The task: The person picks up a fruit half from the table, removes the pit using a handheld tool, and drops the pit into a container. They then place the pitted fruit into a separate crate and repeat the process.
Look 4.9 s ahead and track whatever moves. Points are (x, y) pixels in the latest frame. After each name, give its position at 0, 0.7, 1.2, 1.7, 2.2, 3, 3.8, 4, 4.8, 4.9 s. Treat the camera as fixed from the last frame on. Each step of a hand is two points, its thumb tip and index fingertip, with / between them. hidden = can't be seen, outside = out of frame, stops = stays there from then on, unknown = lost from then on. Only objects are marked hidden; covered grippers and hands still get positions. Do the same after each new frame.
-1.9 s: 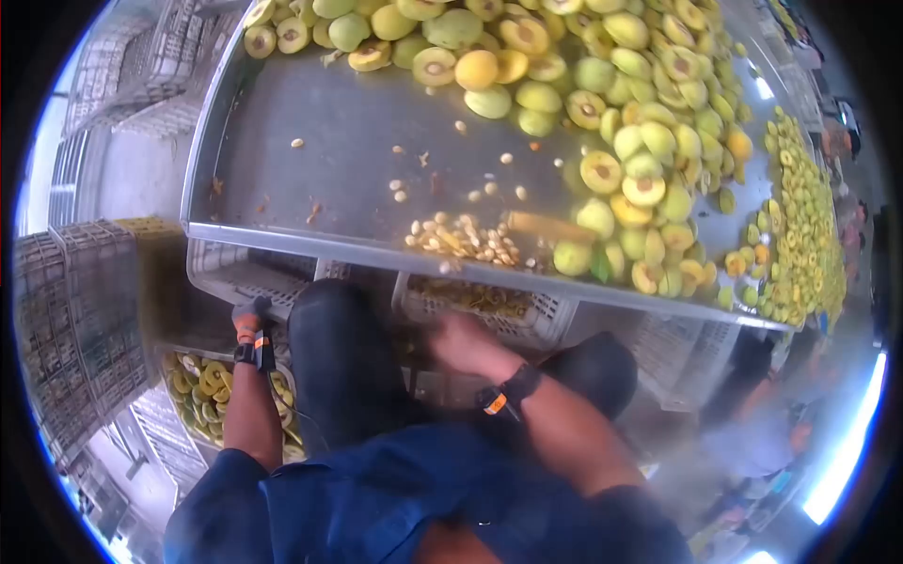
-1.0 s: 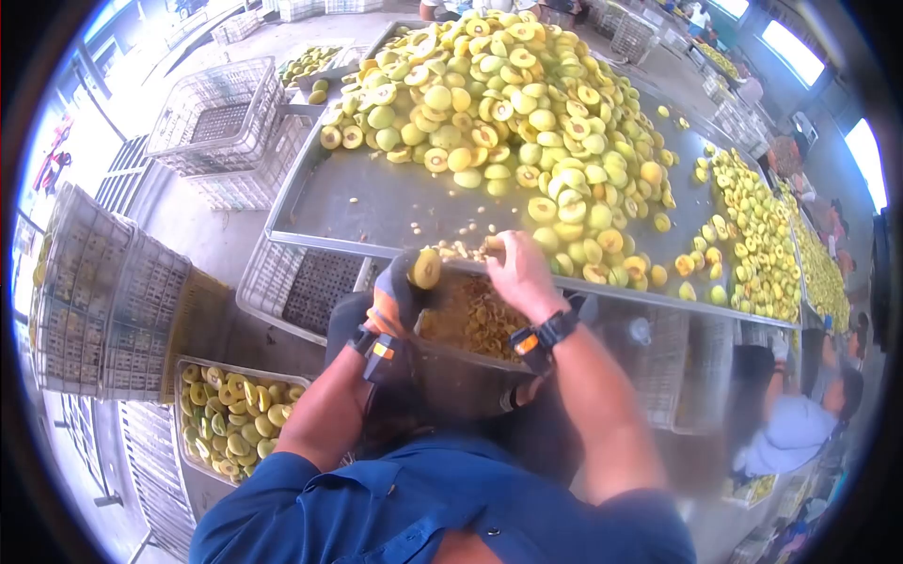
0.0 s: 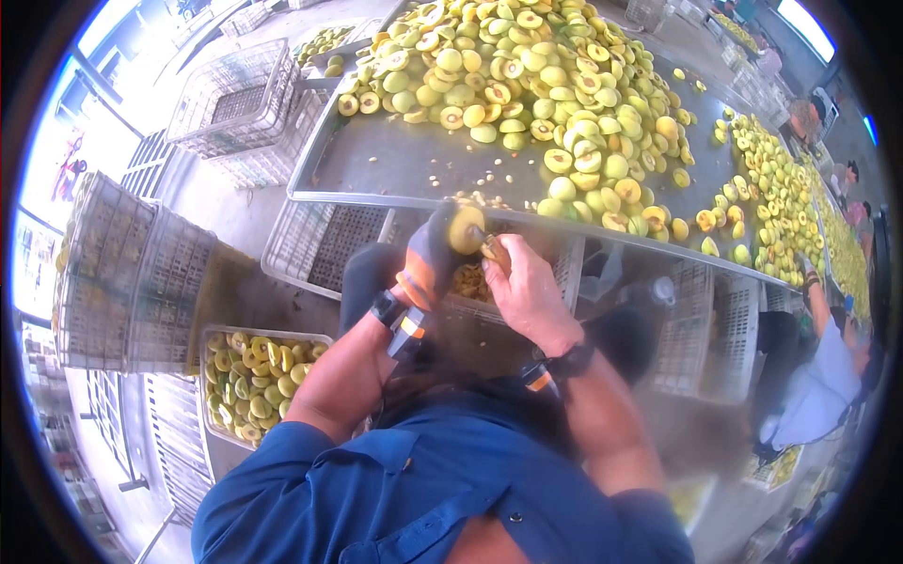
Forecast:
wooden-handled pitting tool: (495, 252) (505, 218) (494, 208) (498, 234) (521, 233) (510, 262) (511, 228) (521, 208) (516, 224) (520, 221)
yellow fruit half: (467, 230) (495, 200) (486, 197) (497, 217) (521, 217) (340, 207) hidden hidden hidden hidden
orange-yellow fruit half: (474, 116) (474, 116) (474, 116) (474, 116) (474, 116) (474, 116) (475, 139) (487, 160) (499, 210) (501, 201)
left hand: (475, 232)/(466, 208) (479, 204)/(487, 186) (472, 188)/(478, 176) (489, 199)/(495, 201) (524, 210)/(528, 204) (336, 180)/(336, 176) (480, 138)/(479, 120) (488, 160)/(488, 139) (500, 219)/(504, 191) (501, 212)/(504, 183)
right hand: (491, 262)/(498, 242) (501, 231)/(504, 215) (490, 218)/(496, 211) (489, 243)/(489, 237) (512, 239)/(506, 245) (503, 260)/(499, 275) (503, 231)/(501, 243) (514, 215)/(512, 215) (512, 239)/(521, 233) (510, 235)/(515, 234)

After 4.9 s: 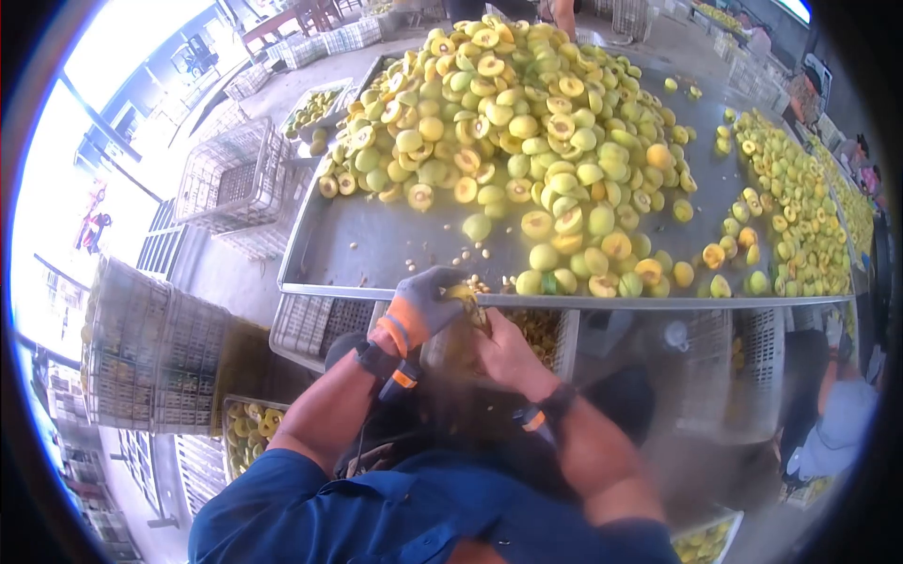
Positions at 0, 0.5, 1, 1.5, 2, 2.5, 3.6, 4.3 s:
wooden-handled pitting tool: (478, 316) (470, 331) (460, 346) (454, 360) (454, 354) (458, 359) (499, 302) (485, 325)
orange-yellow fruit half: (461, 293) (462, 322) (458, 326) (457, 341) (456, 332) (411, 295) hidden hidden
green fruit half: (477, 227) (477, 227) (477, 227) (477, 227) (477, 227) (477, 227) (463, 252) (479, 302)
left hand: (458, 307)/(462, 275) (452, 303)/(457, 298) (451, 316)/(455, 308) (453, 318)/(459, 318) (456, 325)/(459, 307) (403, 284)/(403, 274) (459, 241)/(474, 233) (468, 290)/(476, 284)
right hand: (467, 333)/(477, 327) (454, 353)/(461, 340) (448, 357)/(451, 364) (440, 359)/(444, 361) (436, 363)/(441, 372) (450, 365)/(456, 379) (485, 308)/(483, 309) (476, 335)/(482, 335)

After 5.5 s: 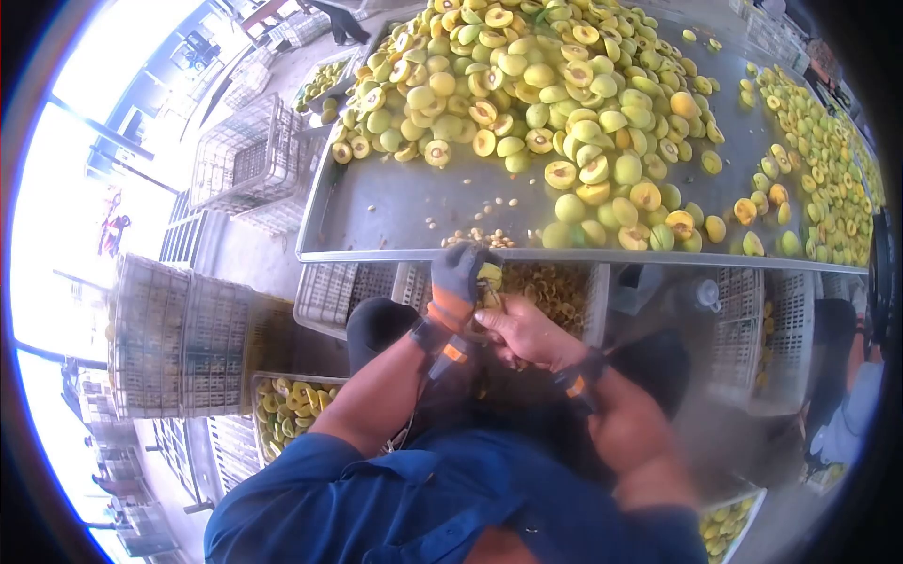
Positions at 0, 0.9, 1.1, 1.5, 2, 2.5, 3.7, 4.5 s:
wooden-handled pitting tool: (491, 299) (497, 298) (499, 287) (500, 279) (506, 268) hidden (495, 244) (483, 261)
yellow-green fruit half: hidden hidden hidden (438, 171) (481, 251) (480, 267) (470, 234) (473, 252)
left hand: (487, 257)/(491, 255) (343, 206)/(335, 199) (416, 109)/(407, 90) (437, 146)/(435, 131) (466, 244)/(473, 226) (473, 245)/(468, 249) (467, 237)/(463, 213) (468, 228)/(466, 222)
right hand: (478, 315)/(481, 326) (486, 303)/(490, 319) (485, 293)/(493, 310) (485, 284)/(492, 299) (491, 279)/(497, 268) (476, 299)/(489, 297) (479, 254)/(482, 252) (474, 272)/(473, 255)

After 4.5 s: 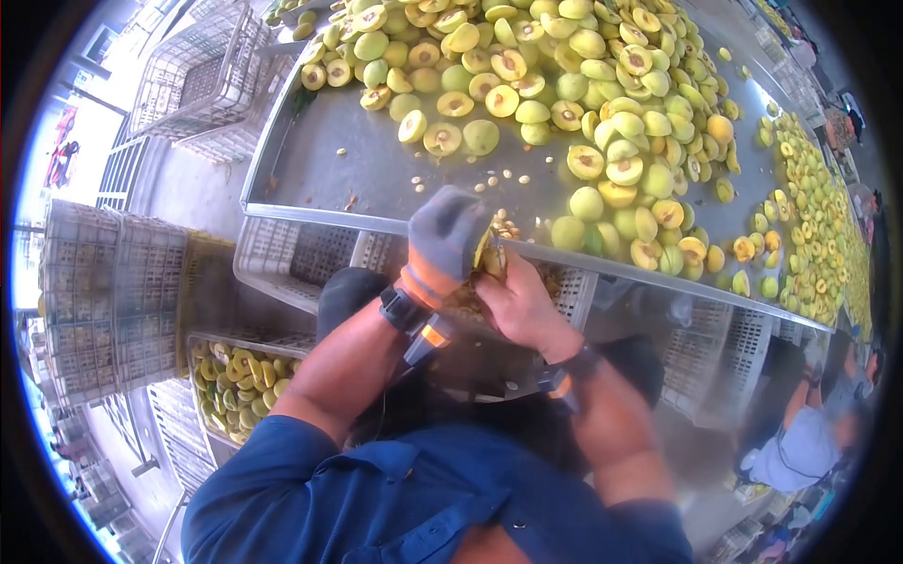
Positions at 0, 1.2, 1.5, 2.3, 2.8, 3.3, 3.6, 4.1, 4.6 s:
wooden-handled pitting tool: (494, 259) (485, 280) (480, 306) (488, 318) (479, 312) (513, 297) (508, 285) (510, 288) (547, 289)
yellow-green fruit half: (484, 247) (491, 248) (495, 280) (503, 286) (476, 249) (296, 261) hidden hidden hidden
green fruit half: (480, 137) (480, 137) (480, 137) (480, 137) (480, 137) (480, 137) (480, 137) (491, 149) (512, 241)
left hand: (483, 214)/(481, 206) (484, 218)/(487, 218) (502, 249)/(509, 255) (509, 272)/(517, 264) (471, 234)/(483, 214) (286, 225)/(282, 215) (461, 153)/(463, 116) (488, 159)/(497, 137) (502, 238)/(527, 218)
right hand: (481, 273)/(480, 248) (462, 298)/(460, 304) (460, 324)/(469, 338) (466, 339)/(476, 356) (469, 328)/(461, 322) (502, 312)/(510, 306) (503, 300)/(509, 292) (503, 304)/(505, 306) (534, 301)/(543, 276)

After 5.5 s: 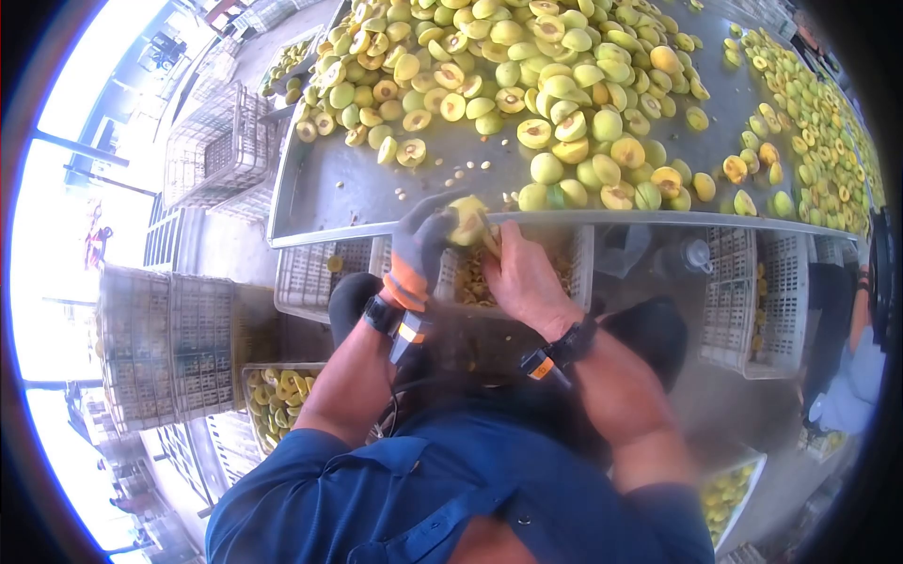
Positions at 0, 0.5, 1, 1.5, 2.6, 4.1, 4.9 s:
wooden-handled pitting tool: (491, 241) (482, 249) (475, 251) (492, 248) (483, 254) (483, 260) (478, 266)
green fruit half: (467, 221) (462, 229) (461, 232) (463, 247) (461, 227) (473, 242) (481, 235)
left hand: (448, 214)/(463, 195) (445, 215)/(457, 203) (450, 216)/(459, 210) (444, 248)/(459, 213) (466, 237)/(450, 211) (466, 223)/(481, 209) (480, 217)/(486, 198)
right hand: (488, 257)/(499, 236) (481, 265)/(488, 249) (475, 267)/(481, 256) (482, 258)/(493, 242) (473, 269)/(478, 261) (474, 280)/(468, 268) (465, 289)/(460, 292)

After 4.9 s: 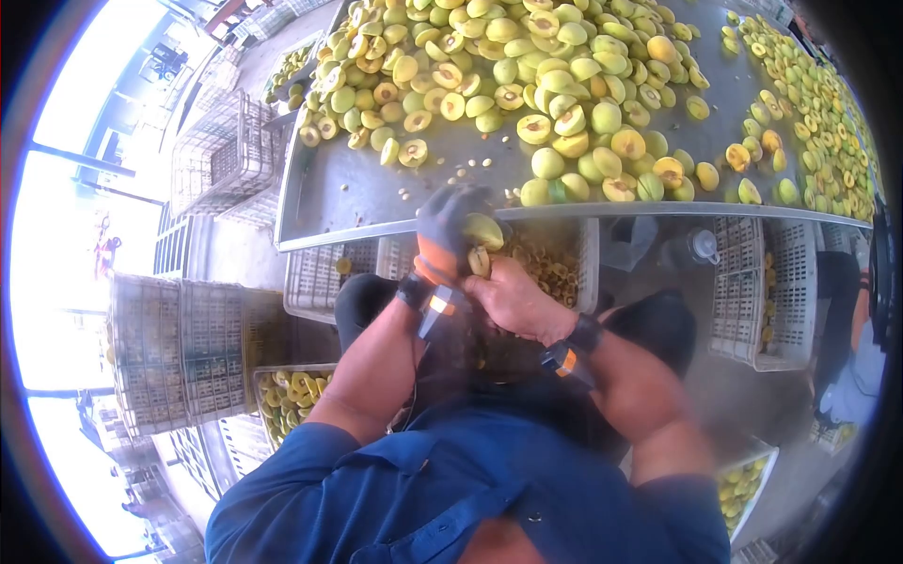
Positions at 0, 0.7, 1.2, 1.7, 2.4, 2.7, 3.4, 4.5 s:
wooden-handled pitting tool: (480, 262) (480, 271) (480, 275) (482, 264) (471, 269) (469, 267) (465, 243) (622, 161)
green fruit half: (483, 231) (494, 244) (496, 248) (471, 203) (321, 278) hidden hidden hidden
pale green fruit half: (389, 151) (389, 151) (389, 151) (389, 151) (389, 151) (389, 151) (450, 212) hidden
left hand: (480, 213)/(485, 194) (493, 213)/(499, 208) (499, 213)/(511, 215) (484, 199)/(476, 171) (314, 258)/(310, 247) (374, 163)/(360, 144) (445, 214)/(455, 191) (538, 313)/(538, 309)
right hand: (468, 285)/(463, 288) (461, 291)/(455, 296) (464, 300)/(454, 301) (461, 285)/(465, 293) (458, 288)/(466, 292) (457, 286)/(463, 287) (456, 258)/(463, 249) (593, 165)/(596, 173)

